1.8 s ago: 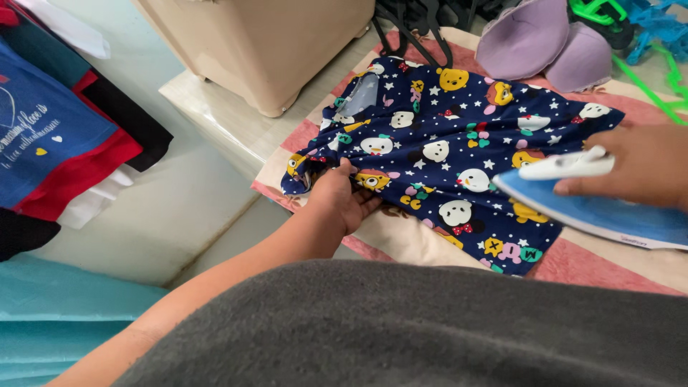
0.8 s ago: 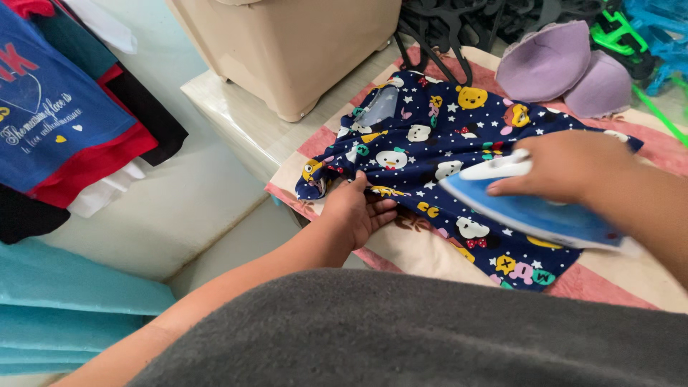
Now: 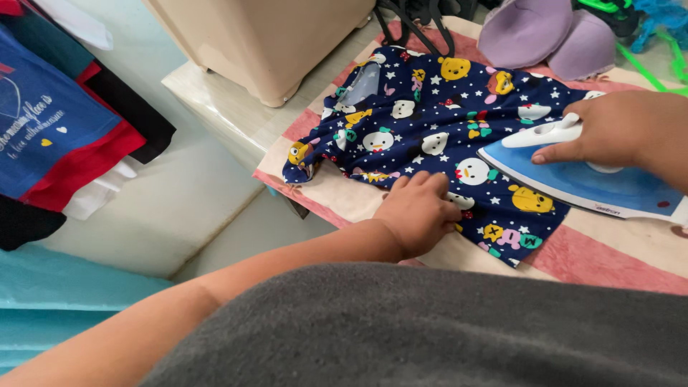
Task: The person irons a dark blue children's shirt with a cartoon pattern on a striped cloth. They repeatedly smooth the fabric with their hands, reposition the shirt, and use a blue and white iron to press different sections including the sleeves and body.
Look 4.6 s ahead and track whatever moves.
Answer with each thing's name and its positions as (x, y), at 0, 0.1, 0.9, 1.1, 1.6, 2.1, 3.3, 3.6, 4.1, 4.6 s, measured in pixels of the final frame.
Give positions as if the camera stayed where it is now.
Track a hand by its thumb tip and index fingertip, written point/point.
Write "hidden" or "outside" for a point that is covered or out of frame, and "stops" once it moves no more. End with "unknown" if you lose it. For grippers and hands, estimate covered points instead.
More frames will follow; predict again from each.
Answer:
dark blue cartoon-print shirt: (441, 145) (441, 146) (453, 151) (457, 148) (457, 148) (448, 135) (422, 125) (424, 115) (426, 126) (432, 120)
blue and white iron: (581, 172) (578, 180) (584, 185) (571, 191) (558, 199) (532, 180) (508, 167) (467, 161) (493, 169) (468, 163)
left hand: (449, 231)/(455, 224) (457, 221)/(466, 218) (459, 245)/(463, 242) (443, 229)/(443, 204) (370, 163)/(364, 169) (323, 128)/(326, 137) (275, 143)/(248, 140) (298, 96)/(293, 83) (360, 96)/(355, 87) (365, 73)/(357, 69)
right hand: (534, 169)/(571, 121) (543, 181)/(566, 131) (538, 184)/(563, 133) (542, 200)/(551, 147) (533, 207)/(538, 158) (487, 174)/(518, 136) (467, 151)/(505, 122) (425, 145)/(457, 115) (454, 153)/(495, 123) (433, 147)/(470, 119)

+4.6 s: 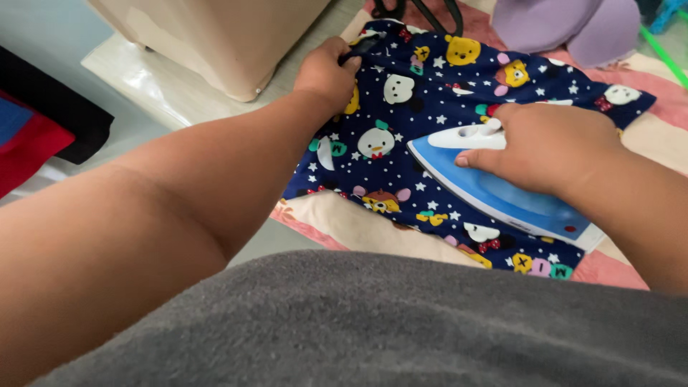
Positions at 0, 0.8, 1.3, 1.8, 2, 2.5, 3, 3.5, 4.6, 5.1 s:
dark blue cartoon-print shirt: (446, 120) (420, 184) (440, 144) (441, 132) (435, 106) (421, 188) (451, 145) (485, 162) stops
blue and white iron: (500, 183) (444, 149) (563, 169) (528, 181) (482, 169) (445, 157) (582, 177) outside outside outside
left hand: (360, 59)/(349, 52) (336, 94)/(310, 84) (342, 125)/(300, 91) (321, 106)/(308, 109) (321, 107)/(308, 107) (321, 109)/(307, 109) (329, 111)/(310, 109) (464, 135)/(441, 76) (526, 205)/(523, 147) (458, 188)/(440, 139)
right hand: (460, 164)/(499, 125) (399, 121)/(431, 88) (524, 143)/(574, 117) (496, 167)/(529, 137) (443, 154)/(480, 125) (401, 138)/(435, 107) (554, 152)/(601, 131) outside outside outside

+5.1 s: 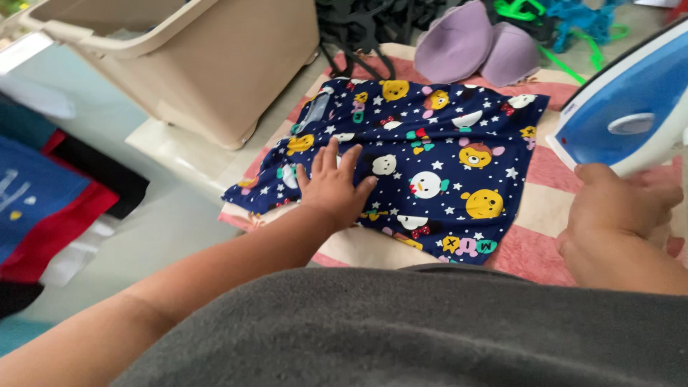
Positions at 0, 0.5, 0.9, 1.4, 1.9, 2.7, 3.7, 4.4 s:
dark blue cartoon-print shirt: (403, 163) (403, 163) (390, 165) (384, 155) (386, 154) (362, 201) (373, 210) (362, 203)
left hand: (373, 181)/(357, 145) (344, 194)/(315, 164) (295, 174)/(261, 146) (283, 169)/(254, 133) (285, 145)/(273, 154) (228, 211)/(245, 198) (299, 143)/(301, 149) (275, 148)/(277, 127)
right hand: (597, 165)/(648, 165) (529, 171)/(538, 172) (496, 163)/(501, 163) (451, 163)/(453, 165) (452, 166)/(457, 167) (463, 262)/(473, 242) (435, 227)/(470, 188) (436, 225)/(479, 183)

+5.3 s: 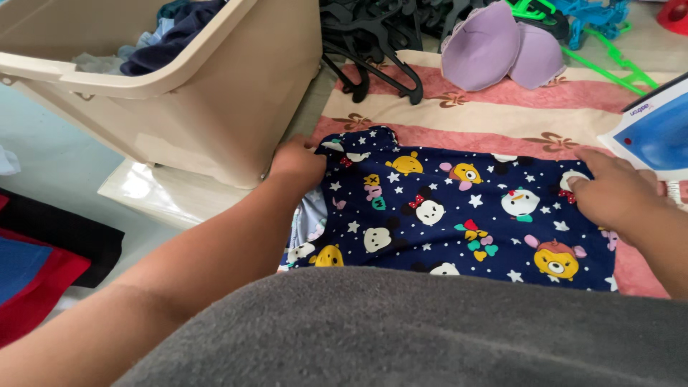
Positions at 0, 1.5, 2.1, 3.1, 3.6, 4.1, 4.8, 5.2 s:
dark blue cartoon-print shirt: (451, 226) (466, 236) (476, 245) (466, 234) (452, 235) (442, 243) (441, 242) (444, 238)
left hand: (323, 156)/(312, 145) (302, 135)/(306, 135) (277, 159)/(288, 161) (302, 130)/(309, 134) (312, 125)/(318, 127) (316, 149)/(318, 151) (382, 161)/(392, 149) (369, 129)/(375, 124)
right hand: (567, 181)/(580, 149) (643, 163)/(633, 147) (659, 179)/(657, 163) (641, 187)/(649, 172) (609, 181)/(621, 164) (573, 205)/(599, 170) (503, 232)/(500, 199) (502, 231)/(500, 198)

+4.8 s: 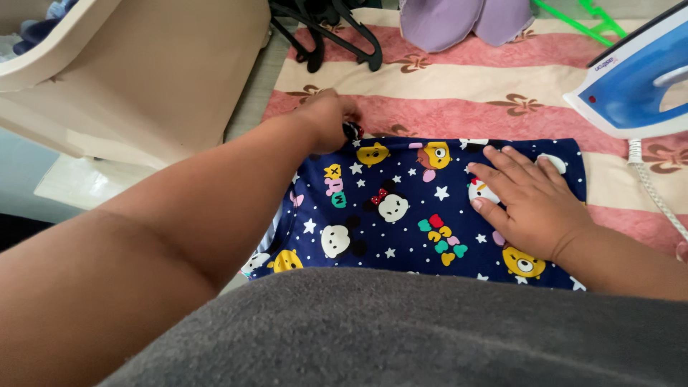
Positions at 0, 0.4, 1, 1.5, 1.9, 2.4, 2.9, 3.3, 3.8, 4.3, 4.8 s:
left hand: (348, 135)/(359, 120) (332, 100)/(338, 93) (342, 154)/(347, 130) (364, 199)/(350, 154) (347, 194)/(330, 150) (344, 193)/(328, 152) (330, 174)/(313, 155) (360, 128)/(367, 121) (356, 119)/(348, 114) (352, 116)/(348, 116) (424, 199)/(423, 156)
right hand: (477, 203)/(475, 167) (477, 202)/(475, 165) (475, 196)/(488, 150) (481, 197)/(489, 151) (462, 199)/(472, 155) (452, 213)/(458, 162) (533, 172)/(548, 154) (561, 157)/(581, 140) (573, 137)/(585, 147) (575, 134)/(595, 133) (567, 141)/(589, 147)

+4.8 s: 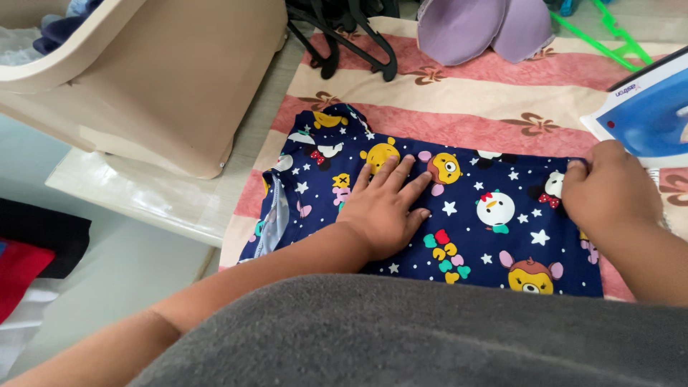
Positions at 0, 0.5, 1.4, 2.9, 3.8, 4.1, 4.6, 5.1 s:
blue and white iron: (647, 113) (647, 113) (647, 113) (647, 113) outside outside (587, 232) (506, 205)
left hand: (427, 213)/(428, 170) (430, 215)/(428, 170) (335, 226)/(323, 174) (537, 243)/(521, 164) (462, 256)/(429, 201) (427, 247)/(395, 197) (407, 256)/(371, 201) (362, 247)/(312, 194)
right hand: (575, 163)/(598, 171) (458, 236)/(460, 196) (489, 210)/(499, 180) outside outside outside (538, 214)/(546, 169) (463, 178)/(478, 136)

